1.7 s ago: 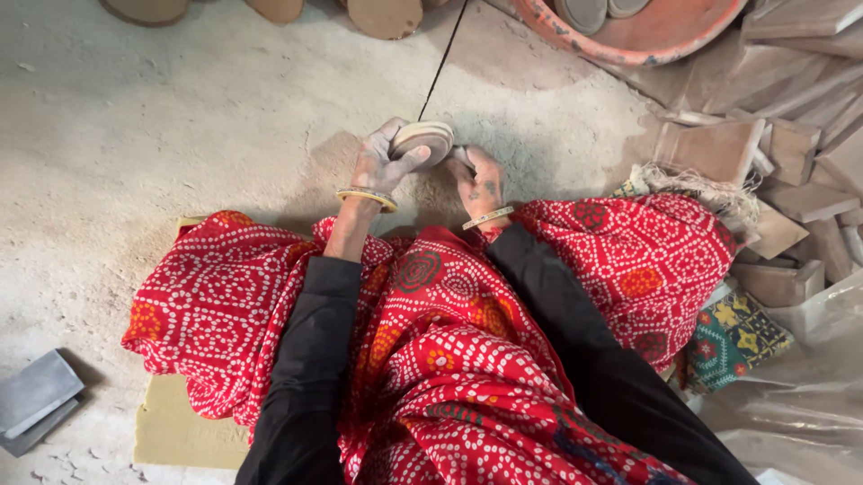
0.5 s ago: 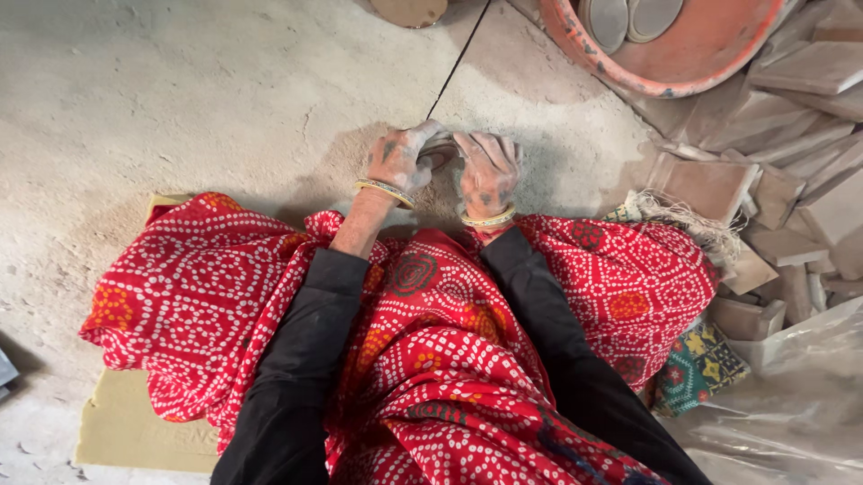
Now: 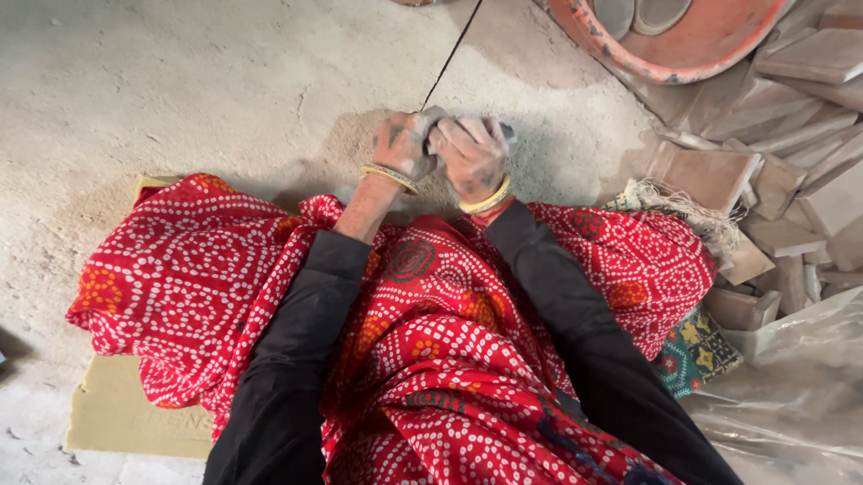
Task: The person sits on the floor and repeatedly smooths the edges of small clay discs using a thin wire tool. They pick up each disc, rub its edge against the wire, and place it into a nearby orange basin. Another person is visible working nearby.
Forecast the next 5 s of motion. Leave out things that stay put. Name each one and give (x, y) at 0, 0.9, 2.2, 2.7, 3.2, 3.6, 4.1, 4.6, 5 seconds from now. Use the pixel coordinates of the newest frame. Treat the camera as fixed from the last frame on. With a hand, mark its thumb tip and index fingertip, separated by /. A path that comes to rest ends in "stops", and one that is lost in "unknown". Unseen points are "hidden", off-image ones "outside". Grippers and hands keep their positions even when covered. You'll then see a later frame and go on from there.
small stack of grey clay discs: (431, 128) (425, 126) (410, 134) (410, 128) (409, 126) (414, 131) (399, 133) stops
thin metal scraping tool: (504, 131) (457, 117) hidden hidden (424, 120) (455, 130) (450, 129) (444, 128) hidden
left hand: (435, 158)/(442, 119) (429, 138)/(435, 118) (409, 141)/(421, 119) (415, 121)/(422, 115) (416, 134)/(415, 125) (409, 125)/(400, 117) (400, 147)/(407, 127) (398, 144)/(391, 115) (402, 148)/(405, 125)
right hand: (436, 141)/(435, 131) (453, 119)/(454, 113) (437, 143)/(425, 123) (439, 136)/(431, 120) (440, 135)/(431, 123) (448, 134)/(448, 128) (421, 141)/(420, 132) (448, 135)/(448, 126) (425, 133)/(417, 126)

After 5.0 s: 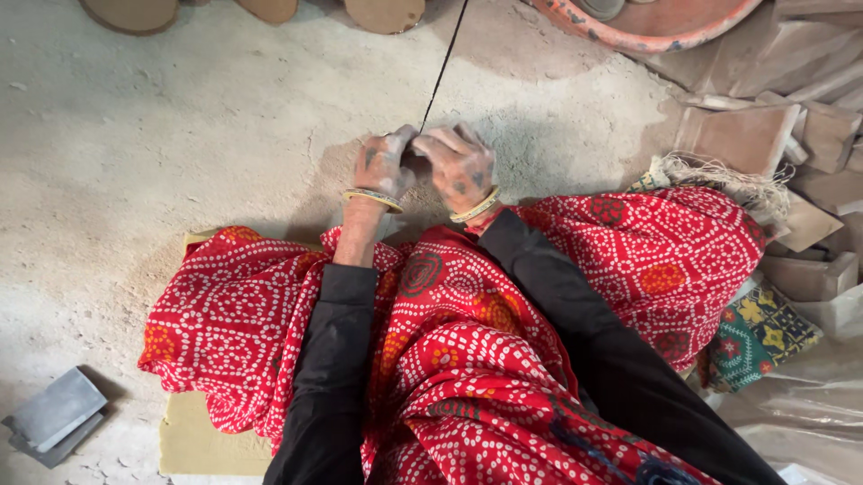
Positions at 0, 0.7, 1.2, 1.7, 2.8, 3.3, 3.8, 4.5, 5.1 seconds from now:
small stack of grey clay discs: (415, 152) (415, 149) (429, 144) (434, 142) (440, 152) (436, 140) (434, 146) (427, 135) (434, 143)
left hand: (415, 165)/(415, 142) (410, 161)/(414, 135) (430, 155)/(424, 134) (434, 157)/(436, 133) (435, 165)/(441, 138) (436, 152)/(440, 126) (438, 152)/(442, 129) (438, 144)/(437, 124) (449, 151)/(451, 125)
right hand: (430, 148)/(421, 142) (437, 145)/(427, 137) (467, 136)/(469, 125) (468, 142)/(461, 131) (464, 159)/(453, 146) (476, 148)/(483, 144) (458, 141)/(451, 128) (462, 137)/(467, 129) (450, 135)/(444, 125)

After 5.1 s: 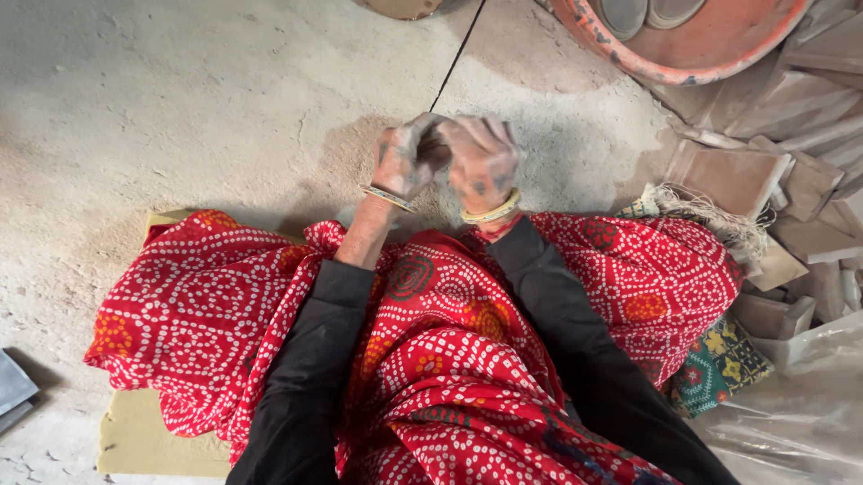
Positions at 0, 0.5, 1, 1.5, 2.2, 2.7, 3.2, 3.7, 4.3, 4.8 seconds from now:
small stack of grey clay discs: (431, 140) (434, 142) (409, 141) (407, 139) (417, 131) (421, 135) (416, 126) (417, 126) (423, 130) (413, 131)
left hand: (445, 151)/(451, 124) (451, 152)/(457, 127) (414, 150)/(420, 127) (413, 144)/(412, 123) (421, 139)/(426, 117) (424, 132)/(417, 117) (423, 141)/(427, 117) (426, 141)/(431, 114) (423, 142)/(422, 121) (418, 142)/(422, 117)
right hand: (451, 136)/(446, 125) (449, 133)/(453, 126) (438, 137)/(443, 129) (441, 134)/(445, 128) (445, 125)/(456, 126) (455, 125)/(465, 121) (442, 127)/(434, 115) (440, 137)/(430, 117) (457, 137)/(450, 117) (437, 129)/(428, 115)

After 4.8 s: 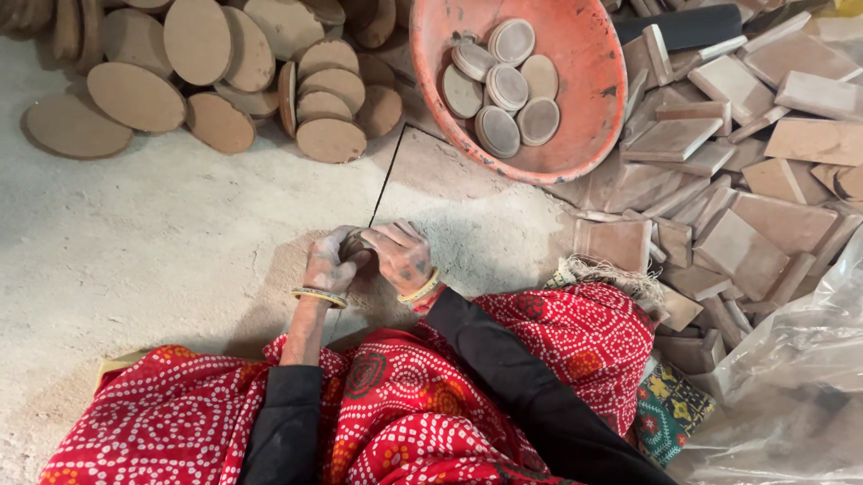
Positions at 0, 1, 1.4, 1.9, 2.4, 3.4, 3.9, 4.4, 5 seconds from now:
left hand: (363, 256)/(364, 234) (354, 260)/(358, 235) (359, 263)/(350, 239) (365, 261)/(342, 219) (354, 267)/(344, 242) (356, 266)/(359, 237) (369, 267)/(364, 234) (372, 258)/(363, 233) (360, 247)/(353, 234)
right hand: (377, 243)/(367, 233) (382, 257)/(366, 246) (383, 251)/(381, 244) (389, 252)/(392, 248) (377, 258)/(369, 252) (380, 250)/(365, 243) (377, 258)/(369, 251) (391, 252)/(381, 237) (389, 243)/(385, 233)

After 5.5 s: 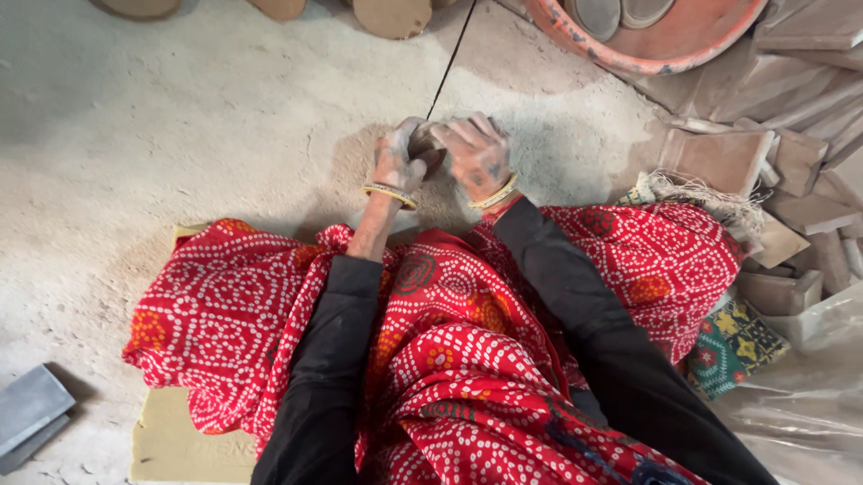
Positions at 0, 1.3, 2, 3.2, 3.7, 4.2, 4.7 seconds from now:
small stack of grey clay discs: (423, 141) (435, 138) (435, 127) (416, 144) (422, 142) (423, 144) (419, 150)
thin metal scraping tool: hidden (455, 136) (465, 130) (431, 135) (442, 139) (434, 140) (434, 142)
left hand: (431, 153)/(432, 129) (443, 152)/(437, 129) (441, 137)/(433, 113) (421, 158)/(414, 136) (428, 160)/(427, 136) (429, 162)/(432, 139) (429, 167)/(430, 144)
right hand: (448, 143)/(436, 130) (464, 138)/(454, 127) (462, 138)/(462, 130) (437, 141)/(431, 129) (446, 143)/(442, 133) (454, 151)/(441, 137) (446, 151)/(434, 141)

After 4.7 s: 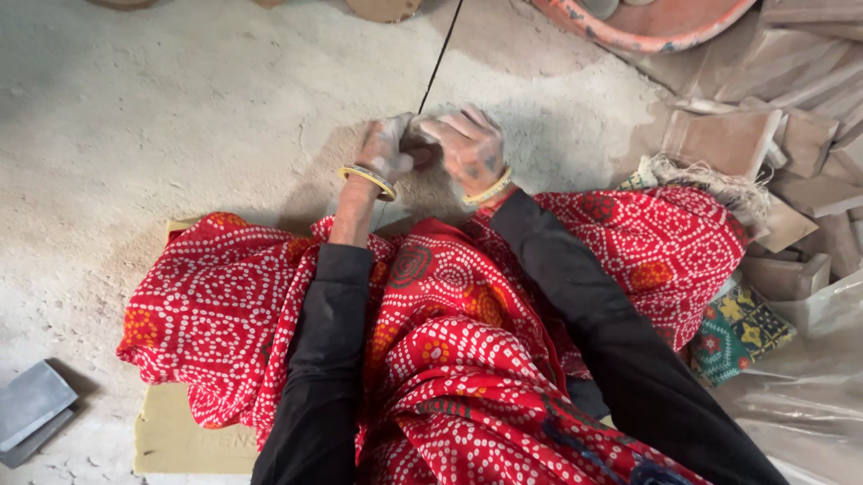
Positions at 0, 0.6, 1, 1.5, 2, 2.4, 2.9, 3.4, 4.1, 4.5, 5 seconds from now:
thin metal scraping tool: (429, 128) (429, 130) (430, 132) (431, 138) (441, 128) (450, 121) (467, 125) hidden hidden hidden hidden
left hand: (425, 155)/(426, 131) (423, 155)/(420, 133) (412, 153)/(410, 130) (407, 150)/(404, 138) (396, 155)/(402, 125) (415, 146)/(407, 118) (410, 158)/(410, 129) (415, 152)/(405, 120) (403, 161)/(385, 132) (421, 157)/(411, 129) (434, 157)/(423, 124)
right hand: (442, 138)/(429, 128) (441, 135)/(436, 127) (433, 137)/(431, 126) (431, 140)/(432, 132) (423, 149)/(411, 135) (449, 130)/(448, 117) (415, 143)/(408, 134) (447, 142)/(434, 127) (435, 139)/(434, 131) (440, 133)/(435, 129) (450, 136)/(444, 124)

